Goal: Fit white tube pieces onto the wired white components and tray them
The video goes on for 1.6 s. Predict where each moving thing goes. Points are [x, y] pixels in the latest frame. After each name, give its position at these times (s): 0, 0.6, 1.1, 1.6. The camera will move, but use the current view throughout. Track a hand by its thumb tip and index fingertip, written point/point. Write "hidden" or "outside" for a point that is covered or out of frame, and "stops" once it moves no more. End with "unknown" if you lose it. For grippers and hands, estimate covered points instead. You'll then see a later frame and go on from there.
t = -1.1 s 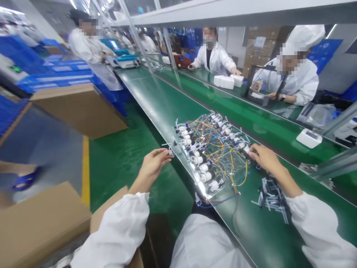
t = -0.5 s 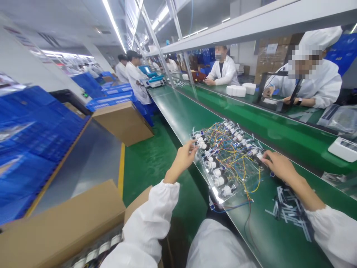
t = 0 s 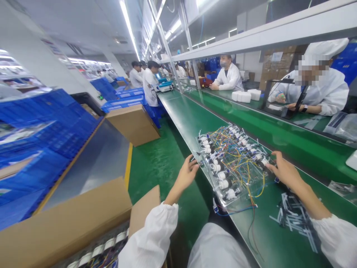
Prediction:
clear tray of wired white components with tubes: [231, 162] [230, 168] [227, 167] [210, 136]
left hand: [200, 164]/[194, 155] [213, 179]/[208, 177] [211, 182]/[209, 190] [195, 148]/[193, 155]
right hand: [268, 163]/[272, 155] [274, 187]/[267, 157] [275, 181]/[265, 155] [245, 143]/[245, 123]

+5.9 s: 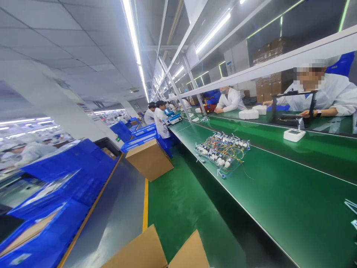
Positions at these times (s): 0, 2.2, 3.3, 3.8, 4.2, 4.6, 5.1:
clear tray of wired white components: hidden [283, 191] [292, 188] stops
white tube piece with black connector: hidden hidden hidden outside outside [342, 168] [356, 174]

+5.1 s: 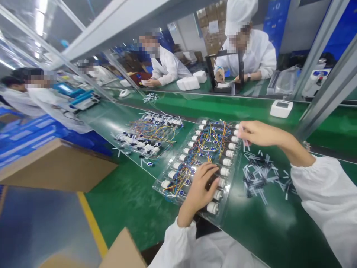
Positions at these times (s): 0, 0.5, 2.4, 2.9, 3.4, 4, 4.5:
white tube piece with black connector: [244, 136] [232, 141] [244, 120] hidden hidden [257, 85] [256, 85]
wired white cylindrical component: hidden hidden [217, 196] [197, 178] [229, 87] [227, 97] [225, 91]
left hand: [217, 178]/[220, 170] [211, 176]/[215, 170] [213, 208]/[211, 208] [196, 188]/[198, 175] [239, 101]/[240, 95] [237, 104]/[234, 97] [234, 97]/[233, 91]
right hand: [236, 134]/[243, 137] [234, 141]/[229, 144] [241, 118]/[243, 105] unknown

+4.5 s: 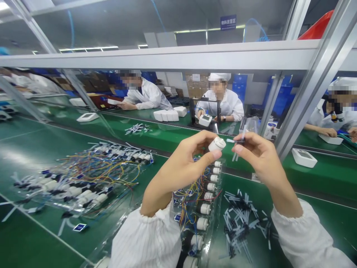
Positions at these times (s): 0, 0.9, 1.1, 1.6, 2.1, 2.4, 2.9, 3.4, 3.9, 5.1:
white tube piece with black connector: [239, 142] [237, 149] [236, 150] [233, 150] [230, 153] [230, 155] [210, 128] [71, 73] [57, 101] [207, 137]
wired white cylindrical component: [216, 145] [219, 148] [219, 147] [220, 149] [221, 152] [223, 155] [199, 140] [116, 119] [99, 138] [195, 148]
small square blue part on blue wire: hidden hidden hidden hidden hidden hidden hidden [187, 230] [221, 158] [238, 141]
left hand: [224, 151]/[222, 144] [222, 152]/[229, 141] [223, 153]/[230, 140] [222, 153]/[233, 146] [214, 154]/[226, 158] [214, 160]/[227, 161] [205, 144]/[205, 138] [136, 115]/[114, 103] [80, 110]/[99, 127] [210, 135]/[212, 140]
right hand: [234, 146]/[235, 141] [230, 150]/[228, 151] [230, 150]/[228, 153] [232, 149]/[228, 155] [234, 151]/[227, 158] [230, 155]/[228, 164] [229, 144]/[232, 132] [182, 249]/[180, 245] [215, 165]/[217, 164] [238, 139]/[243, 137]

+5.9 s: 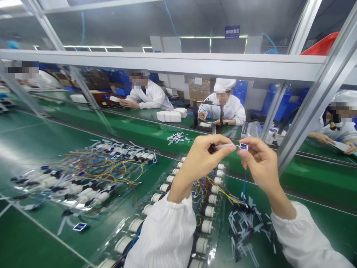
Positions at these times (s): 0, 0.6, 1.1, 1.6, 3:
left hand: [236, 144]/[234, 148] [237, 142]/[236, 149] [236, 145]/[239, 147] [240, 145]/[243, 147] [235, 143]/[239, 148]
right hand: [239, 147]/[238, 141] [242, 146]/[241, 142] [243, 149]/[242, 142] stops

